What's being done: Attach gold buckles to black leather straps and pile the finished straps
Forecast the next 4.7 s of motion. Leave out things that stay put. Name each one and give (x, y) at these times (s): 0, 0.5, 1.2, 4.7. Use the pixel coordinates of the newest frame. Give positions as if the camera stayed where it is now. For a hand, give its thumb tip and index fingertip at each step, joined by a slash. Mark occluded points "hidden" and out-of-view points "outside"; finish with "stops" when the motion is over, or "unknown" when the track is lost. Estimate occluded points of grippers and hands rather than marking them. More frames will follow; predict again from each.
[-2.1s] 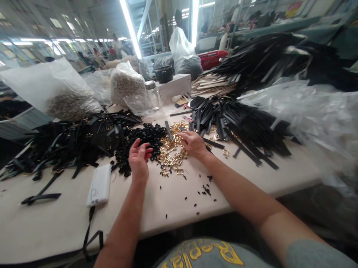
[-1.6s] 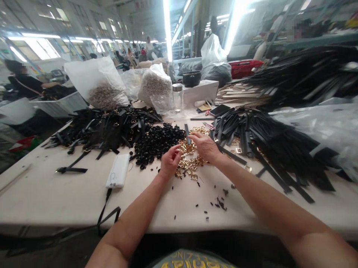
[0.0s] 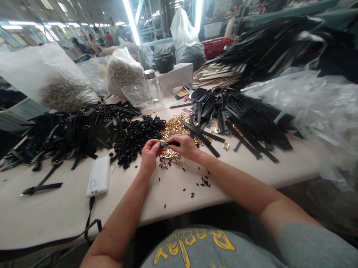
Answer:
left hand: (161, 143)/(158, 143) (167, 147)/(168, 145) (156, 143)/(154, 143) (168, 149)/(169, 145)

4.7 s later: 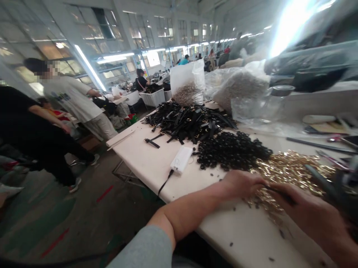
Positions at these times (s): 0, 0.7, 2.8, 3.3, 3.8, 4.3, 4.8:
black leather strap: (280, 194) (278, 188) (287, 193) (285, 192) (283, 191) (271, 188) (270, 188)
left hand: (263, 188)/(267, 184) (226, 156)/(223, 156) (274, 188)/(270, 180) unknown
right hand: (272, 193)/(272, 189) (280, 188)/(281, 192) unknown

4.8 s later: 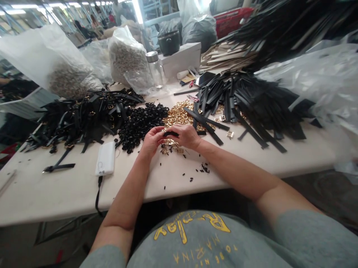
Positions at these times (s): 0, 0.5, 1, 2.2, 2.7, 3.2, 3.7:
black leather strap: (171, 134) (177, 128) (176, 127) (174, 130) (173, 131) (175, 127) (173, 130)
gold buckle: hidden hidden (180, 149) (166, 130) (163, 130) (165, 126) (165, 128)
left hand: (165, 132)/(164, 129) (162, 141)/(159, 142) (182, 150)/(181, 153) (167, 129)/(164, 129) (164, 128)/(164, 127) (164, 128)/(162, 126) (168, 131)/(163, 126)
right hand: (167, 136)/(166, 132) (175, 128)/(176, 129) (175, 128)/(176, 128) (171, 132)/(172, 130) (169, 132)/(170, 130) (173, 128)/(173, 128) (171, 131)/(172, 130)

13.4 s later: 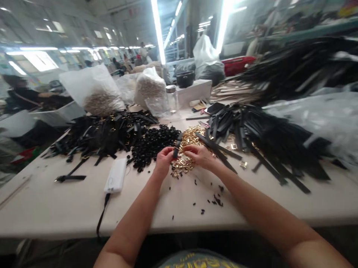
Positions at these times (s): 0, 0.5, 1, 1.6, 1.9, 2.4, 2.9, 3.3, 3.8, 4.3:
black leather strap: (177, 146) (187, 142) (182, 135) (172, 143) (175, 139) (175, 139) stops
left hand: (177, 151)/(176, 150) (184, 154)/(182, 154) (184, 155)/(182, 156) (180, 153)/(178, 153) (159, 149)/(156, 149) (164, 161)/(165, 161) (162, 158)/(164, 158) (167, 160)/(170, 159) (176, 149)/(174, 154) (178, 151)/(176, 152)
right hand: (185, 151)/(184, 151) (181, 154)/(178, 151) (185, 149)/(182, 153) (180, 155)/(182, 161) (185, 151)/(185, 157) (184, 152)/(184, 158) (184, 153)/(185, 159) stops

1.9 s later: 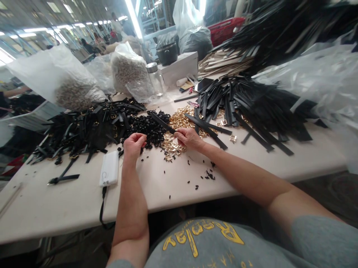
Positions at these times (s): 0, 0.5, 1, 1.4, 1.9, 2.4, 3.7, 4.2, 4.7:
black leather strap: (163, 124) (163, 124) (163, 125) (165, 126) (165, 127) (163, 127) (166, 130) (161, 128) (157, 131)
left hand: (147, 136)/(146, 137) (157, 148)/(157, 147) (154, 145)/(155, 145) (159, 146)/(162, 145) (166, 134)/(165, 139) (167, 135)/(166, 137) (174, 140)/(171, 138) (169, 136)/(167, 138) (167, 134)/(164, 136)
right hand: (175, 134)/(176, 140) (174, 135)/(175, 141) (174, 136)/(176, 142) (173, 135)/(177, 141) (173, 135)/(176, 142) (173, 138)/(176, 144) (173, 143)/(170, 144) (173, 137)/(172, 140) (175, 138)/(175, 141)

